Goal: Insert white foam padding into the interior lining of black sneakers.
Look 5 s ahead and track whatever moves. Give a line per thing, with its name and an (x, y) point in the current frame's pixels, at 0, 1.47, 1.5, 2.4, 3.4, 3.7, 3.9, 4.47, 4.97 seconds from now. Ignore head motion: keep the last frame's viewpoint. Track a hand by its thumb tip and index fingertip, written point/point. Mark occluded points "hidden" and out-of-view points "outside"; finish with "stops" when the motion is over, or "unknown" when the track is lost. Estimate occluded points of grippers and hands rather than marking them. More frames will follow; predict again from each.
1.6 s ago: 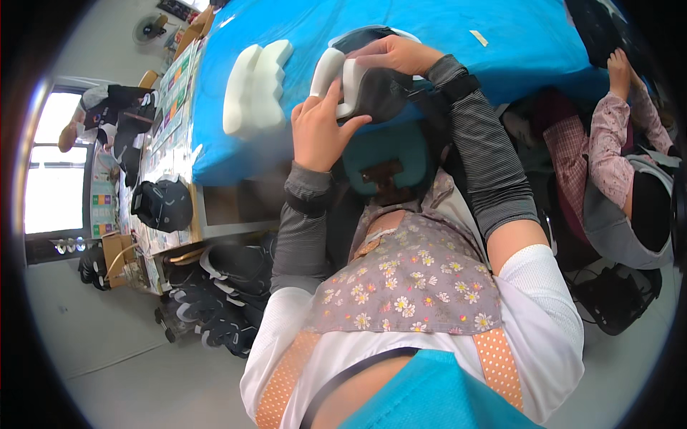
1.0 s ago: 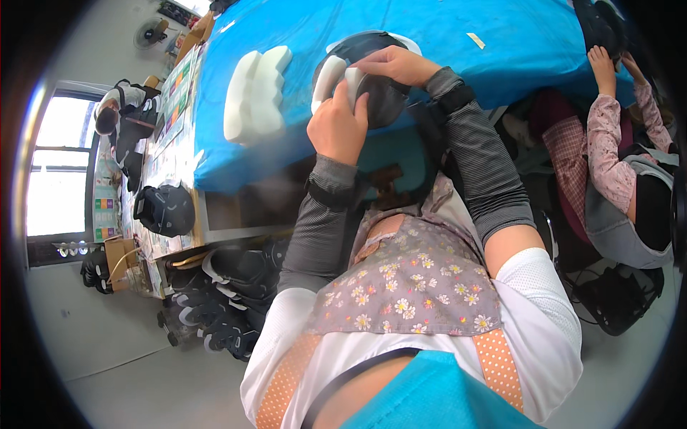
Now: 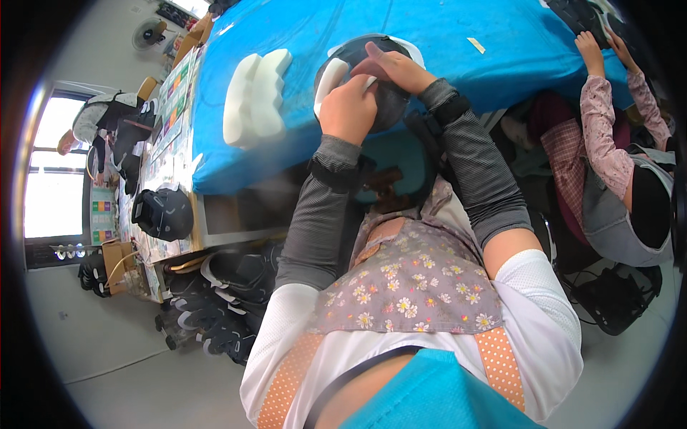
black sneaker upper: (369, 82) (357, 82) (358, 80) (352, 105) (356, 125) (368, 142) (380, 145) (363, 100) (360, 136)
white foam padding: (332, 82) hidden hidden (346, 126) hidden hidden hidden (308, 86) (314, 128)
left hand: (374, 81)/(368, 79) (387, 124)/(386, 112) (388, 124)/(386, 111) (412, 150)/(392, 114) (313, 210)/(305, 156) (332, 229)/(343, 184) (345, 202)/(357, 178) (301, 182)/(286, 157) (342, 183)/(331, 162)
right hand: (368, 46)/(353, 70) (368, 126)/(382, 131) (367, 132)/(384, 136) (434, 47)/(441, 26) (425, 81)/(424, 60) (442, 85)/(433, 70) (448, 88)/(439, 84) (485, 61)/(458, 51) (415, 117)/(402, 100)

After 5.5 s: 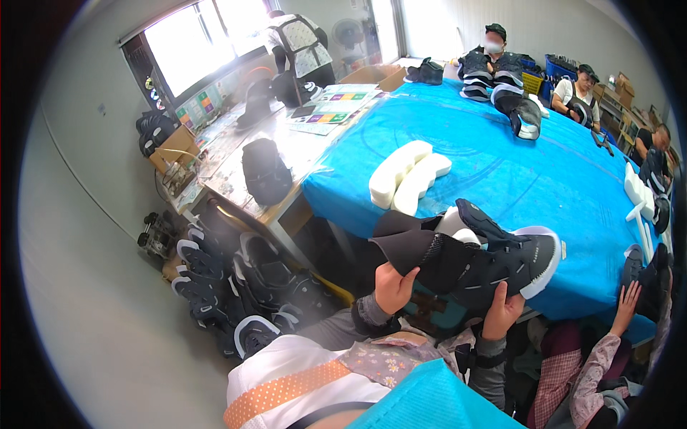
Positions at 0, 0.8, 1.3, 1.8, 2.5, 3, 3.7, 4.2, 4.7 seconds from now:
black sneaker upper: (472, 260) (456, 260) (497, 250) (506, 278) (479, 279) (489, 261) (512, 285) (498, 296) (494, 297)
white foam padding: (455, 225) (438, 229) hidden hidden hidden hidden hidden hidden hidden
left hand: (418, 261)/(419, 249) (400, 243)/(397, 231) (386, 226)/(409, 227) (428, 281)/(442, 267) (423, 309)/(439, 267) (402, 241)/(408, 238) (399, 277)/(420, 235) (429, 276)/(441, 256) (413, 269)/(427, 253)
right hand: (503, 279)/(506, 272) (518, 266)/(514, 261) (543, 329)/(567, 301) (571, 337)/(583, 304) (556, 315)/(560, 292) (572, 298)/(566, 289) (585, 316)/(582, 298) (570, 316)/(568, 300) (573, 298)/(566, 289)

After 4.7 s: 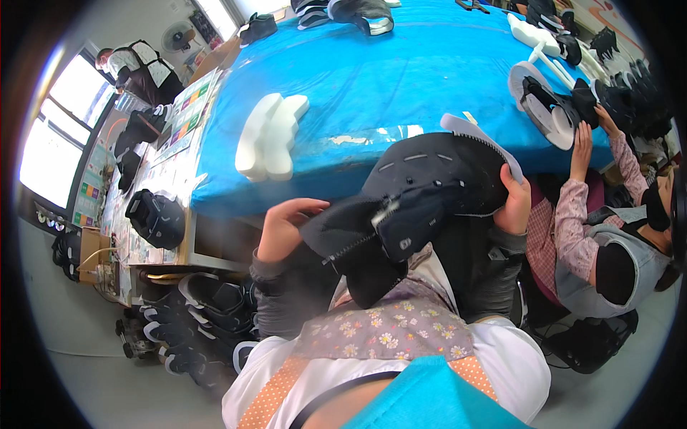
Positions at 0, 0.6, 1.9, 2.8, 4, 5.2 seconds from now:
black sneaker upper: (413, 204) (417, 162) (401, 167) (386, 211) (421, 240) (367, 227)
white foam padding: hidden hidden hidden (372, 211) (408, 224) hidden
left hand: (315, 224)/(318, 200) (344, 201)/(330, 174) (385, 233)/(375, 177) (382, 260)/(384, 237) (379, 283)/(376, 219) (355, 248)/(349, 230)
right hand: (506, 161)/(493, 154) (525, 159)/(509, 144) (484, 171)/(469, 160) (398, 272)/(394, 237) (408, 276)/(416, 252) (373, 239)/(360, 230)

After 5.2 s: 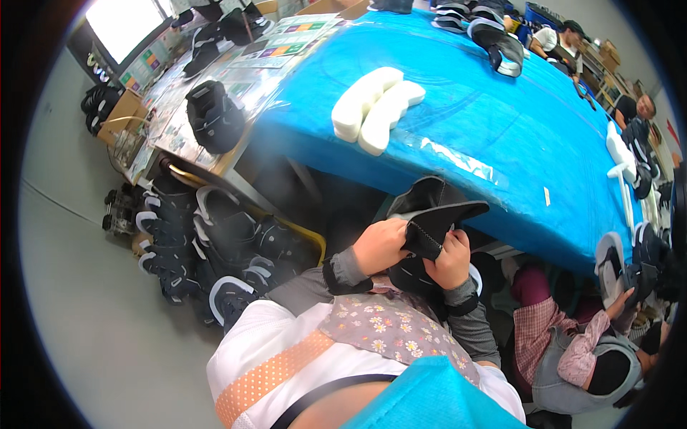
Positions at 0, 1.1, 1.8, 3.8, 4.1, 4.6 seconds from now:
black sneaker upper: (429, 236) (428, 234) (422, 233) (416, 238) stops
left hand: (407, 249)/(413, 230) (418, 224)/(413, 219) (413, 223)/(415, 219) (410, 224)/(411, 222) (410, 224)/(412, 221) (416, 225)/(416, 220)
right hand: (427, 249)/(423, 235) (427, 226)/(429, 225) (420, 226)/(423, 229) stops

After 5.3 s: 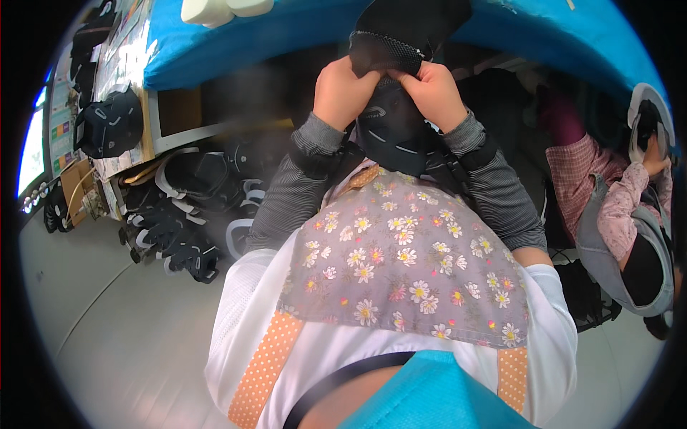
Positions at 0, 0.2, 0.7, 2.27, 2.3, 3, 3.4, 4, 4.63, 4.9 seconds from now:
black sneaker upper: (395, 88) (392, 89) (396, 87) (388, 91) (387, 92) (388, 90) (382, 93) (381, 94) (394, 95) (397, 88)
left hand: (378, 69)/(373, 62) (377, 75)/(370, 67) (379, 71)/(371, 66) (372, 74)/(369, 69) (371, 73)/(368, 68) (374, 73)/(375, 65) (367, 80)/(369, 70) (368, 81)/(371, 71) (378, 75)/(374, 70) (379, 73)/(377, 65)
right hand: (390, 70)/(388, 69) (389, 76)/(387, 71) (389, 72)/(388, 72) (386, 75)/(386, 69) (385, 74)/(386, 69) (379, 74)/(380, 67) (374, 81)/(380, 78) (375, 81)/(381, 80) (389, 74)/(383, 71) (388, 76)/(393, 68)

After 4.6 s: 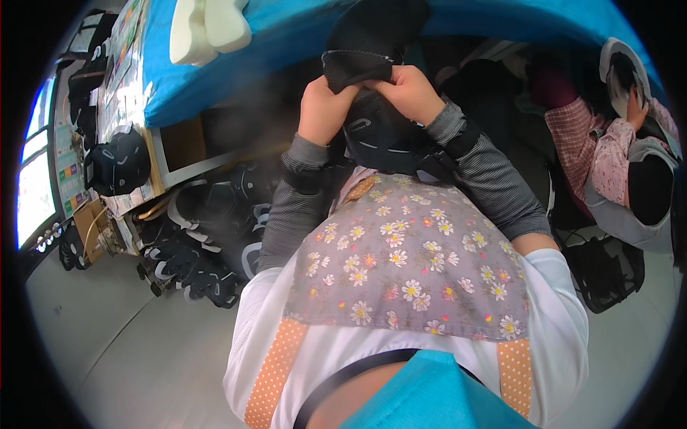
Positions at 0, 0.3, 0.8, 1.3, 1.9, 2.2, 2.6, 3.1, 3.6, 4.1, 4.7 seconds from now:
black sneaker upper: (376, 99) (378, 92) (376, 84) (367, 97) (360, 97) (357, 108) (372, 95) (377, 97) (376, 98) (380, 94) (385, 100)
left hand: (357, 82)/(354, 79) (357, 80)/(355, 74) (337, 101)/(328, 79) (325, 117)/(323, 110) (287, 124)/(284, 114) (348, 120)/(323, 126) (337, 56)/(324, 68) (350, 62)/(353, 48) (354, 51)/(344, 56) (358, 48)/(342, 63) (359, 57)/(349, 64)
right hand: (367, 80)/(362, 79) (366, 82)/(371, 74) (439, 133)/(440, 136) (396, 111)/(381, 100) (399, 107)/(381, 100) (404, 108)/(382, 100) (408, 97)/(387, 87) (412, 105)/(385, 94) (412, 98)/(381, 92) (402, 104)/(382, 96) (399, 108)/(382, 103)

